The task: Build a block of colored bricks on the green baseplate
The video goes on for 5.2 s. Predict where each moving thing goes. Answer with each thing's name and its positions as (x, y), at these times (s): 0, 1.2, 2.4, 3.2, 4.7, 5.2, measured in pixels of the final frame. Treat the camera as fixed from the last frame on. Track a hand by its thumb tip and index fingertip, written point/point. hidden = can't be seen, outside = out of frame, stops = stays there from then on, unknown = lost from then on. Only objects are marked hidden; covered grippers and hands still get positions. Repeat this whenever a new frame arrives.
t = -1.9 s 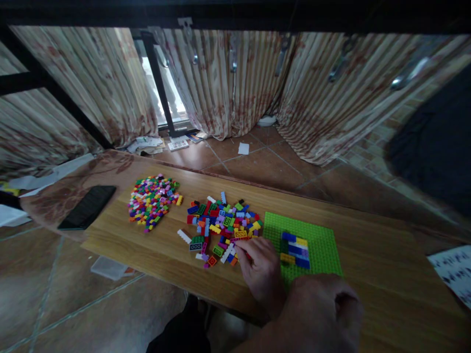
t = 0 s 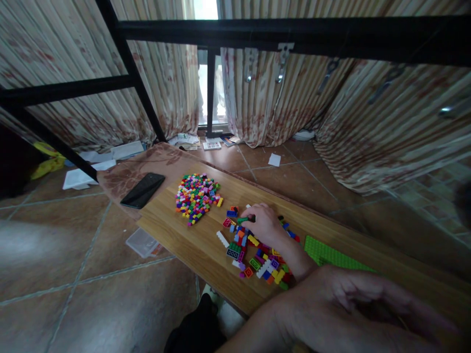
dark green brick: (244, 220) (350, 268) (349, 272) (353, 279) stops
left hand: outside/(457, 312) (338, 261)/(344, 260) (342, 268)/(343, 254) (333, 251)/(336, 244) (447, 348)/outside outside
right hand: (245, 221)/(242, 221) (358, 279)/(352, 268) (354, 279)/(345, 262) (377, 285)/(361, 274) unknown

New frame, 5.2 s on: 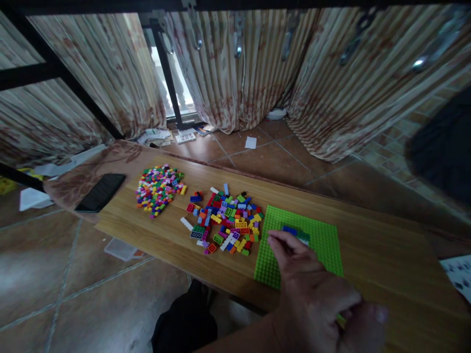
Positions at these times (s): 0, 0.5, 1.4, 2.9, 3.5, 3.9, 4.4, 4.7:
red brick: hidden hidden hidden (259, 240) (239, 211) (228, 203) (212, 193) (198, 190)
left hand: (382, 308)/(379, 323) (354, 302)/(317, 322) (267, 219)/(259, 239) (268, 234)/(265, 237) (245, 210)/(241, 211) (233, 200)/(229, 201) (213, 192)/(211, 192) (196, 187)/(195, 188)

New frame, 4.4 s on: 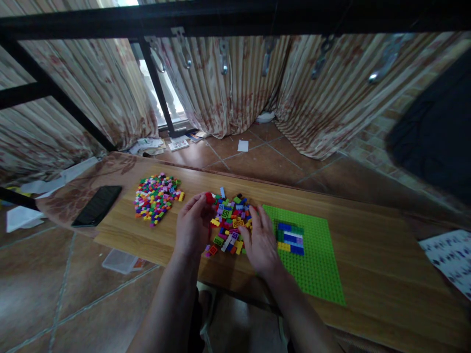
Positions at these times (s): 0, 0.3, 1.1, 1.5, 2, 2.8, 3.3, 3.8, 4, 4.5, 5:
red brick: (210, 198) (196, 196) (250, 223) (279, 235) (294, 233) (286, 229) (284, 232) (277, 235) (276, 235) (273, 234) (241, 234)
left hand: (210, 197)/(209, 197) (195, 193)/(193, 194) (252, 218)/(252, 216) (279, 231)/(285, 231) (291, 221)/(298, 225) (287, 230)/(291, 225) (248, 207)/(250, 204) (190, 207)/(192, 196) (195, 208)/(201, 198) (206, 208)/(210, 200) (218, 220)/(228, 210)
right hand: (242, 225)/(249, 208) (230, 221)/(240, 205) (261, 226)/(258, 212) (280, 242)/(276, 231) (292, 239)/(294, 224) (286, 239)/(285, 225) (281, 239)/(285, 228) (275, 240)/(278, 230) (274, 239)/(277, 229) (270, 240)/(273, 230) (242, 238)/(239, 227)

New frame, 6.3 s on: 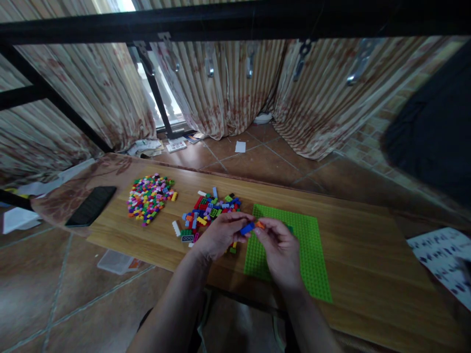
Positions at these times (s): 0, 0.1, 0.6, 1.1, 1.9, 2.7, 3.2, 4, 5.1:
blue brick: (247, 228) (244, 226) (253, 221) (261, 236) hidden hidden hidden hidden hidden
small orange brick: (259, 225) (260, 225) (311, 222) (294, 228) (274, 231) (278, 236) (283, 232) (275, 234) (273, 231)
left hand: (252, 220)/(254, 219) (250, 216)/(253, 218) (255, 214)/(257, 219) (267, 225)/(265, 235) (265, 234)/(269, 239) (262, 234)/(266, 241) (263, 233)/(267, 240) (262, 232)/(267, 237) (267, 230)/(269, 232)
right hand: (257, 228)/(257, 224) (262, 227)/(262, 222) (316, 221)/(318, 215) (293, 228)/(290, 221) (276, 233)/(271, 229) (277, 238)/(279, 235) (283, 235)/(284, 230) (276, 237)/(272, 229) (281, 228)/(284, 220)

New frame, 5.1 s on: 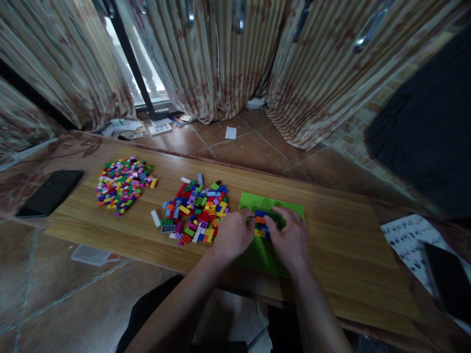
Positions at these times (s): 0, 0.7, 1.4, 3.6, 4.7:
blue brick: hidden hidden hidden (292, 285) (286, 263)
left hand: (254, 219)/(256, 221) (253, 219)/(256, 225) (256, 223)/(255, 226) (316, 329)/(351, 317) (319, 292)/(328, 266)
right hand: (267, 217)/(272, 209) (263, 217)/(267, 211) (263, 216)/(263, 211) (221, 229)/(218, 222) (218, 228)/(216, 222)

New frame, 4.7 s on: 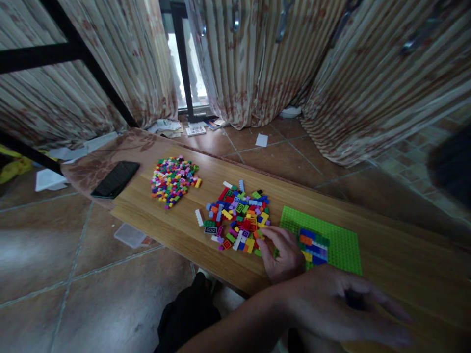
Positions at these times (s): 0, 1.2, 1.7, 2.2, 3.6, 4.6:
blue brick: (355, 300) (363, 320) (371, 321) (369, 320) (366, 316) (366, 318)
small purple brick: hidden (349, 240) (339, 245) (320, 246) (314, 243) (314, 242)
left hand: outside/(421, 321) outside outside outside outside/(433, 352) outside
right hand: (261, 238)/(260, 232) (343, 242)/(343, 237) (341, 249)/(334, 237) (321, 251)/(316, 239) (321, 247)/(318, 241) (338, 238)/(336, 232)

